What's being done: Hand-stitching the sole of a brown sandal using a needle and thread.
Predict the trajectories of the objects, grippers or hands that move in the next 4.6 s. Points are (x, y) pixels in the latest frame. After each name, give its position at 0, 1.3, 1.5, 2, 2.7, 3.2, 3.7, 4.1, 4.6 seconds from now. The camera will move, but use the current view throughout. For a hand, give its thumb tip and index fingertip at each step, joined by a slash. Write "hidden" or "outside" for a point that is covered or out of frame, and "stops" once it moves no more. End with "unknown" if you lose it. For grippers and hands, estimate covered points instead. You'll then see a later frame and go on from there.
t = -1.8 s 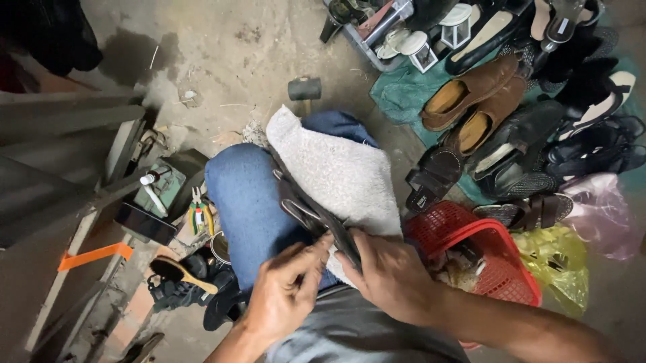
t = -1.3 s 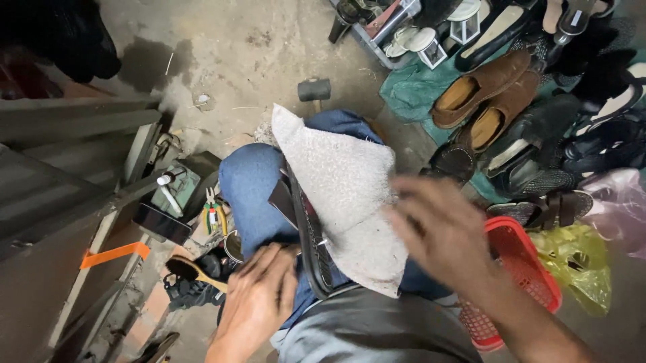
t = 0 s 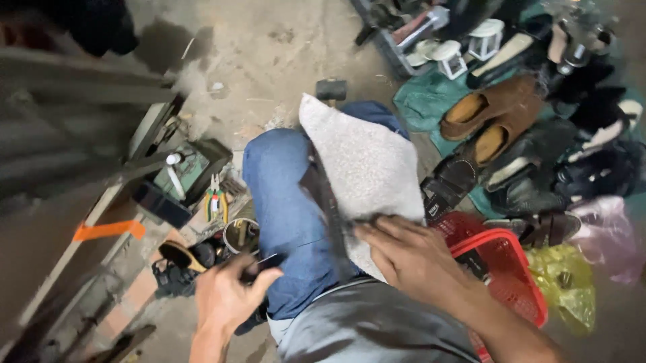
brown Nike sandal: (327, 207) (341, 192) (340, 193) (340, 192) (329, 201) (329, 206) (331, 201) (337, 196) (339, 199)
wooden-handled stitching awl: (264, 264) (344, 229) (342, 255) (334, 227) (256, 282) (300, 258) (322, 265) (338, 260) (347, 243)
left hand: (281, 272)/(253, 279) (364, 224)/(358, 215) (364, 253)/(363, 258) (355, 219)/(350, 215) (282, 285)/(285, 282) (325, 253)/(311, 204) (334, 259)/(339, 230) (346, 253)/(350, 227) (358, 242)/(362, 221)
right hand: (376, 248)/(360, 226) (386, 216)/(372, 211) (390, 214)/(374, 210) (392, 210)/(377, 213) (387, 241)/(385, 241) (384, 208)/(387, 184) (382, 253)/(368, 228) (367, 265)/(388, 241) (384, 230)/(379, 218)

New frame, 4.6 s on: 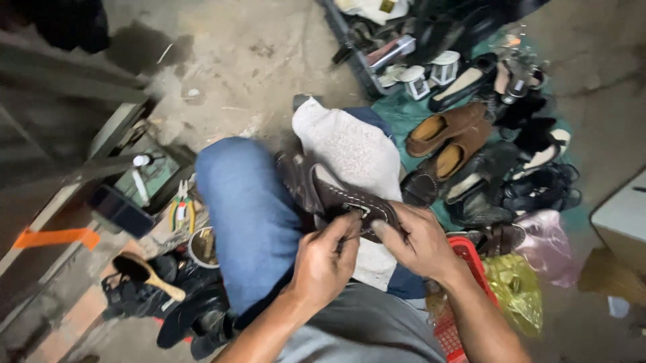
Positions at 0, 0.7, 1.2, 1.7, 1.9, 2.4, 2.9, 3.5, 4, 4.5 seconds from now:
brown Nike sandal: (335, 196) (341, 192) (340, 189) (346, 190) (347, 196) (337, 188) (331, 203) (336, 188) (334, 195) (312, 202)
wooden-handled stitching awl: (343, 238) (358, 234) (360, 226) (348, 231) (335, 230) (332, 232) (306, 236) (291, 230) (310, 228) (228, 256)
left hand: (354, 237)/(359, 217) (355, 258)/(367, 225) (357, 252)/(373, 218) (337, 259)/(358, 221) (326, 248)/(346, 215) (337, 238)/(356, 203) (317, 246)/(310, 222) (311, 259)/(315, 233) (328, 234)/(322, 221) (255, 262)/(224, 265)
right hand: (378, 227)/(374, 216) (401, 225)/(394, 227) (400, 223)/(393, 225) (378, 237)/(387, 219) (365, 236)/(375, 220) (358, 228)/(371, 212) (409, 202)/(410, 195) (383, 238)/(377, 233) (360, 227)/(354, 206) (369, 225)/(362, 208)

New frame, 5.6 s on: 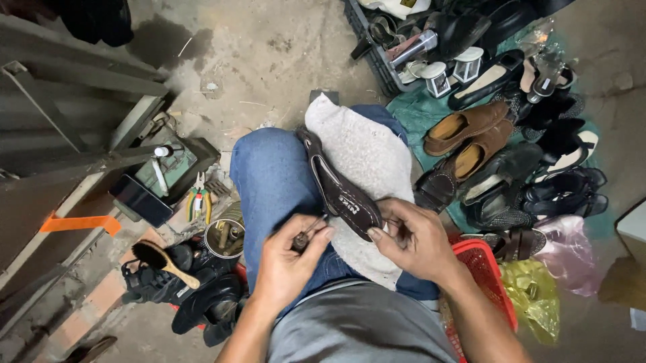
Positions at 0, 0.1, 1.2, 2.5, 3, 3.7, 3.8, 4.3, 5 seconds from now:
brown Nike sandal: (339, 188) (340, 189) (344, 187) (340, 185) (340, 183) (349, 188) (348, 188) (352, 189) (362, 185)
wooden-handled stitching awl: (305, 238) (322, 227) (313, 237) (352, 269) (360, 272) (359, 226) (364, 223) (371, 218) (344, 224)
left hand: (330, 235)/(325, 228) (344, 225)/(339, 214) (336, 234)/(339, 232) (376, 267)/(378, 258) (375, 274)/(384, 259) (352, 257)/(360, 222) (355, 250)/(367, 221) (370, 239)/(381, 212) (335, 243)/(352, 216)
right hand: (377, 234)/(374, 214) (375, 233)/(376, 216) (382, 233)/(385, 223) (390, 238)/(385, 203) (388, 243)/(399, 234) (408, 216)/(400, 216) (407, 216)/(399, 214) (408, 216)/(399, 210) (371, 225)/(385, 217)

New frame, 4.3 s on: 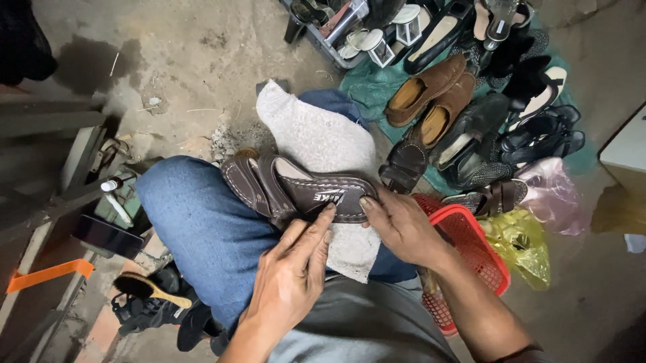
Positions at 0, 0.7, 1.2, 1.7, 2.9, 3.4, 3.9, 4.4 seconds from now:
brown Nike sandal: (300, 192) (301, 192) (302, 187) (305, 188) (291, 201) (292, 200) stops
wooden-handled stitching awl: (321, 221) (293, 234) (295, 234) (287, 243) (270, 230) (271, 230) (275, 231) (237, 261)
left hand: (325, 242)/(331, 211) (288, 254)/(302, 222) (301, 239)/(315, 202) (298, 252)/(303, 253) (284, 237)/(281, 221) (290, 234)/(283, 224) (289, 237)/(276, 230) (258, 258)/(236, 263)
right hand: (366, 205)/(359, 199) (326, 225)/(338, 214) (327, 222)/(338, 198) (325, 222)/(338, 198) (328, 199)/(324, 173) (340, 226)/(334, 229) (323, 222)/(309, 201) (327, 225)/(315, 217)

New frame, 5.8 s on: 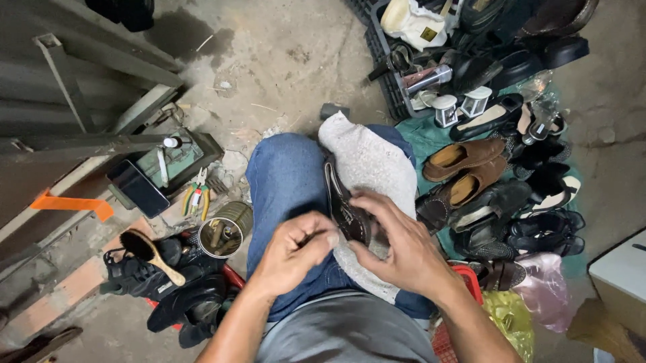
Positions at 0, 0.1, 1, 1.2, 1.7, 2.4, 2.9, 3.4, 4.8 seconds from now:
brown Nike sandal: (343, 200) (347, 202) (352, 196) (348, 195) (348, 209) (344, 207) (356, 205) (349, 207) (359, 210)
wooden-handled stitching awl: (306, 240) (313, 245) (342, 223) (325, 241) (273, 271) (312, 250) (352, 260) (355, 260) (380, 234)
dark sewing thread: hidden hidden hidden (342, 227) (406, 220) (374, 213) (409, 222) hidden hidden
left hand: (335, 238)/(340, 244) (337, 245)/(338, 254) (357, 221)/(356, 219) (349, 250)/(349, 252) (301, 273)/(305, 271) (330, 248)/(336, 230) (364, 253)/(373, 228) (368, 256)/(379, 229) (377, 254)/(392, 229)
right hand: (354, 245)/(350, 202) (361, 243)/(364, 206) (386, 230)/(392, 219) (383, 232)/(391, 222) (455, 204)/(457, 232) (367, 232)/(372, 226) (457, 219)/(459, 236) (391, 250)/(418, 252) (412, 238)/(409, 244)

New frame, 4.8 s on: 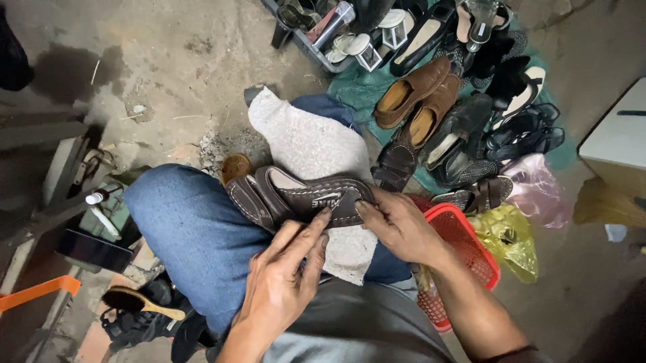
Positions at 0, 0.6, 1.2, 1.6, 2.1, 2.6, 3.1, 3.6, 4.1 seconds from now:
brown Nike sandal: (301, 200) (306, 196) (307, 195) (294, 192) (297, 186) (301, 189) (300, 197) (294, 201) (301, 199)
wooden-handled stitching awl: (317, 224) (320, 224) (320, 222) (286, 227) (284, 229) (282, 237) (266, 234) (262, 240) (277, 231)
left hand: (321, 245)/(326, 214) (325, 241)/(329, 213) (323, 242)/(331, 210) (274, 253)/(290, 216) (291, 241)/(305, 201) (294, 236)/(310, 204) (283, 236)/(296, 212) (281, 241)/(287, 220) (287, 238)/(289, 218)
right hand: (361, 209)/(362, 215) (360, 210)/(351, 190) (357, 209)/(354, 201) (313, 215)/(326, 214) (313, 212)/(328, 207) (317, 214)/(334, 209) (307, 229)/(327, 219) (326, 210)/(326, 186) (340, 208)/(328, 199)

